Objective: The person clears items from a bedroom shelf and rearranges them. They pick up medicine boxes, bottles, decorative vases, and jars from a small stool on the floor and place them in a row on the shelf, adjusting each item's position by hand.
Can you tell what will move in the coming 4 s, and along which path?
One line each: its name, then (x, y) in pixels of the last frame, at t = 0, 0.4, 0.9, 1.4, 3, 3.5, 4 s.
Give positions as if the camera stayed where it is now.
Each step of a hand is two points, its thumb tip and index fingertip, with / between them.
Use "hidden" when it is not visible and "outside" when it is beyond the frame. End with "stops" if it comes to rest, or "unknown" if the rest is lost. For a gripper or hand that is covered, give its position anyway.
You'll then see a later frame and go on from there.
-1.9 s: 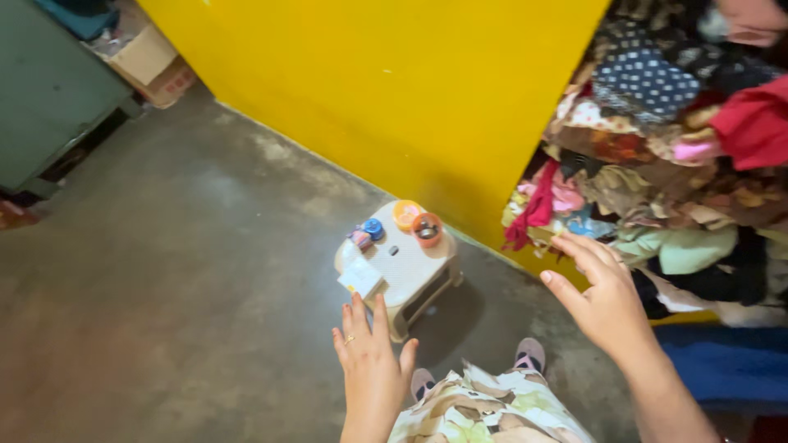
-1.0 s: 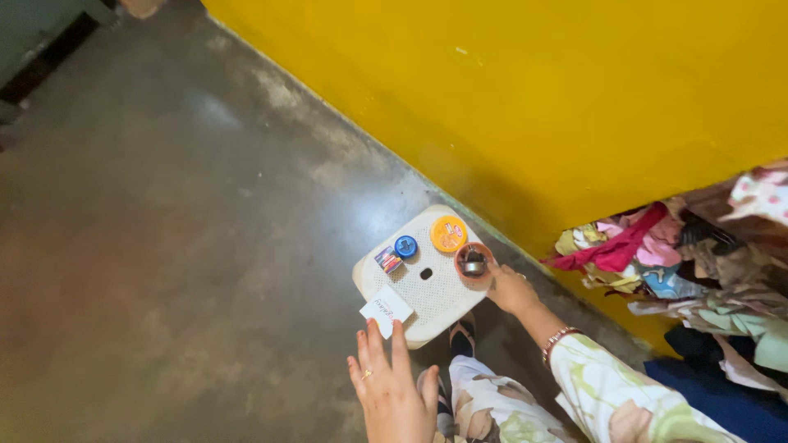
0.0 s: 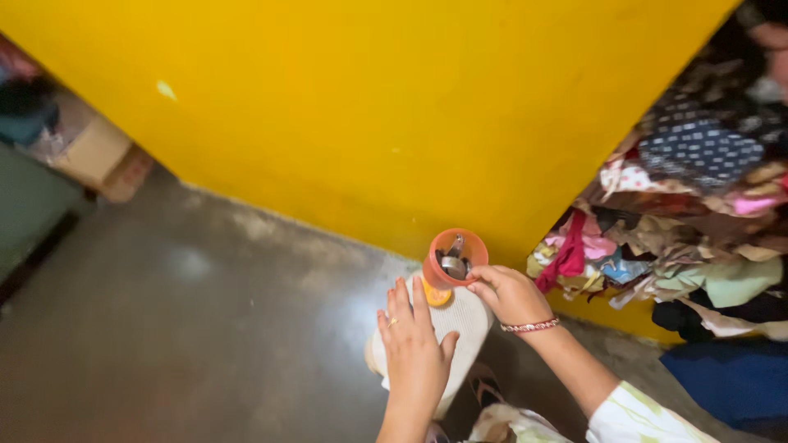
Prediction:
translucent pink plastic jar: (454, 260) (526, 277) (764, 260) outside hidden hidden hidden
left hand: (457, 339)/(414, 283) (528, 304)/(473, 240) (698, 294)/(664, 186) outside unknown
right hand: (471, 289)/(473, 278) (531, 305)/(535, 283) (739, 328)/outside outside unknown

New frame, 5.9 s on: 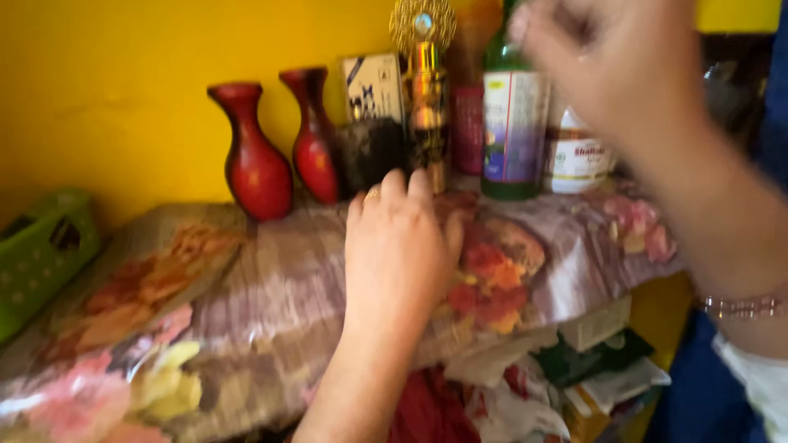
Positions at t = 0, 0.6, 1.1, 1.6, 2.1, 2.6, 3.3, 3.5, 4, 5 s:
left hand: (456, 216)/(423, 191) (416, 346)/(403, 266) outside/(376, 418) outside outside unknown

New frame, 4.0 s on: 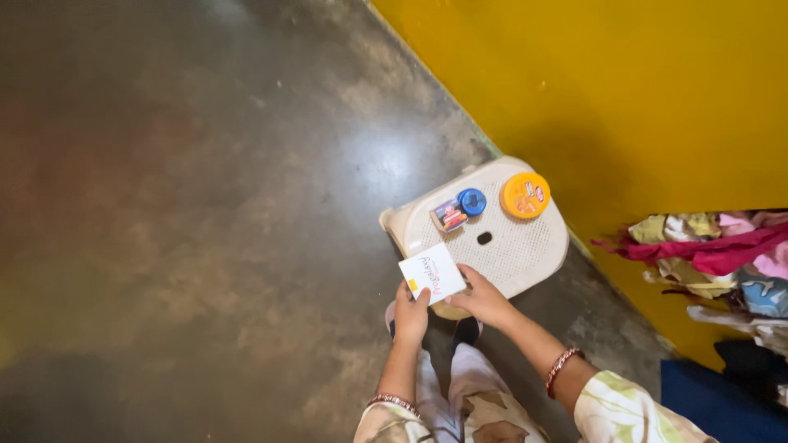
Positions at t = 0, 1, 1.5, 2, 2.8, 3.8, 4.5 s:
white Progalaxy box: (432, 274) (778, 346) outside outside hidden hidden hidden
left hand: (429, 276)/(415, 262) (606, 342)/(587, 209) outside outside unknown
right hand: (441, 297)/(448, 261) (697, 339)/(764, 219) outside outside unknown

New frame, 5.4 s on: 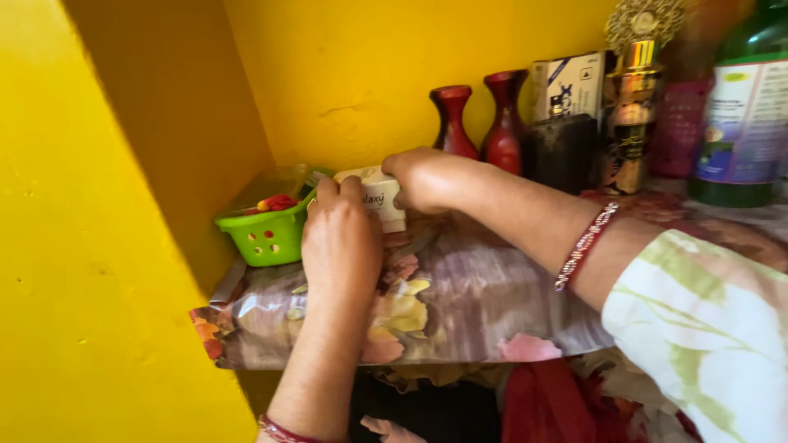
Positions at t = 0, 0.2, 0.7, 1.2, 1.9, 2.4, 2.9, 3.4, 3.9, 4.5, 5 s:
left hand: (363, 213)/(355, 197) (376, 214)/(363, 211) (386, 216)/(374, 222) (379, 216)/(367, 218) (453, 374)/(423, 326) outside outside outside outside outside outside
right hand: (397, 206)/(390, 177) (397, 203)/(387, 175) (412, 194)/(407, 158) (404, 224)/(407, 221) outside/(542, 379) outside unknown

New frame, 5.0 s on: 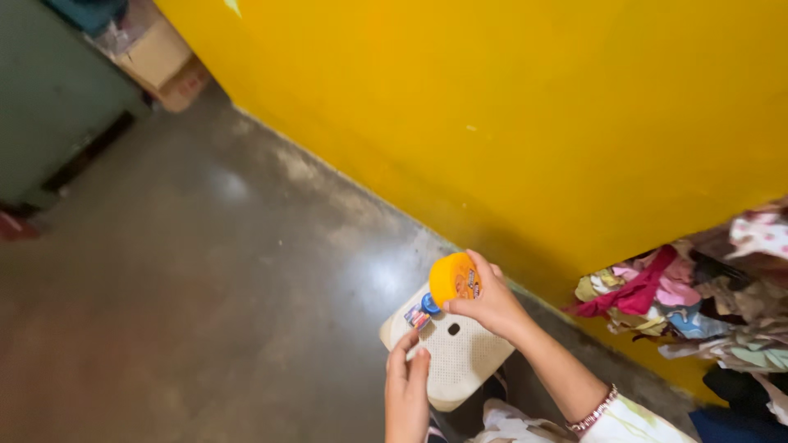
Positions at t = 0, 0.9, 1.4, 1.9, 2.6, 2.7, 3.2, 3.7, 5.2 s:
round orange cream jar: (456, 282) (571, 310) outside hidden hidden hidden hidden hidden hidden
left hand: (419, 352)/(413, 331) (482, 278)/(550, 261) outside unknown
right hand: (448, 309)/(471, 252) (565, 386)/(626, 278) outside unknown

